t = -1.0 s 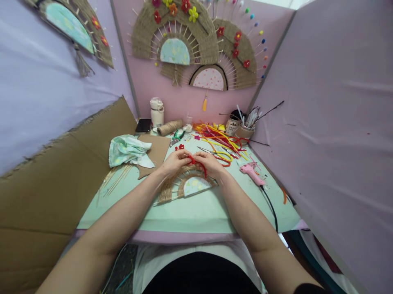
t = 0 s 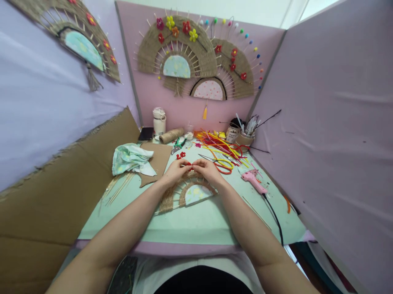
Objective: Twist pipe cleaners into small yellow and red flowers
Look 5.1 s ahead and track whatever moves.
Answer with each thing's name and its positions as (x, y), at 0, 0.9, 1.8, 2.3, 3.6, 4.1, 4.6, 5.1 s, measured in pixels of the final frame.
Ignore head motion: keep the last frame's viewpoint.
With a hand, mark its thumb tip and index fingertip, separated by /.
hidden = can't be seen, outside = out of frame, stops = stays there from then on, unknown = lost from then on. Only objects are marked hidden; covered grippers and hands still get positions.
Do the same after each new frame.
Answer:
left hand: (194, 166)/(191, 167) (190, 164)/(188, 163) (193, 163)/(186, 159) (189, 159)/(187, 158) (187, 159)/(187, 157) (189, 163)/(187, 159) stops

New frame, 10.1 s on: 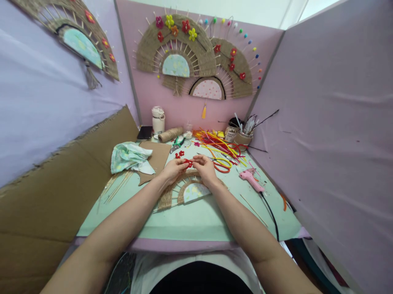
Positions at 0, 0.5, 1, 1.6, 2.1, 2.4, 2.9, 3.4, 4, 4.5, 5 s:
left hand: (192, 164)/(190, 164) (190, 163)/(189, 160) (190, 162)/(189, 159) (191, 163)/(185, 150) (191, 162)/(187, 154) (192, 162)/(190, 159) (190, 160)/(187, 157) (190, 161)/(188, 159) (190, 160)/(188, 158) (192, 163)/(191, 161) (193, 162)/(190, 161)
right hand: (193, 163)/(194, 158) (194, 162)/(194, 157) (195, 163)/(194, 158) (195, 160)/(193, 159) (194, 162)/(191, 161) (194, 163)/(191, 163) (192, 163)/(190, 160) (194, 162)/(192, 162) (196, 160)/(194, 160) (193, 163)/(196, 166) (194, 162)/(195, 164)

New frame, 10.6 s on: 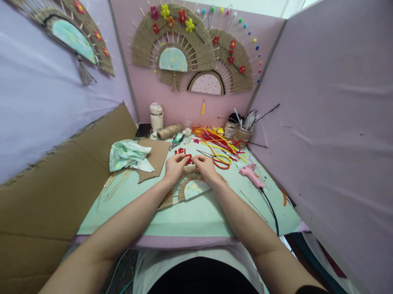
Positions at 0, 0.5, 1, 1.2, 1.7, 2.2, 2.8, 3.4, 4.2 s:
right hand: (193, 157)/(192, 161) (193, 158)/(192, 163) (192, 161)/(193, 164) (193, 162)/(194, 165) (193, 158)/(193, 161) (194, 156)/(194, 160) (197, 153)/(196, 155) (196, 154)/(195, 156) (197, 153)/(198, 154)

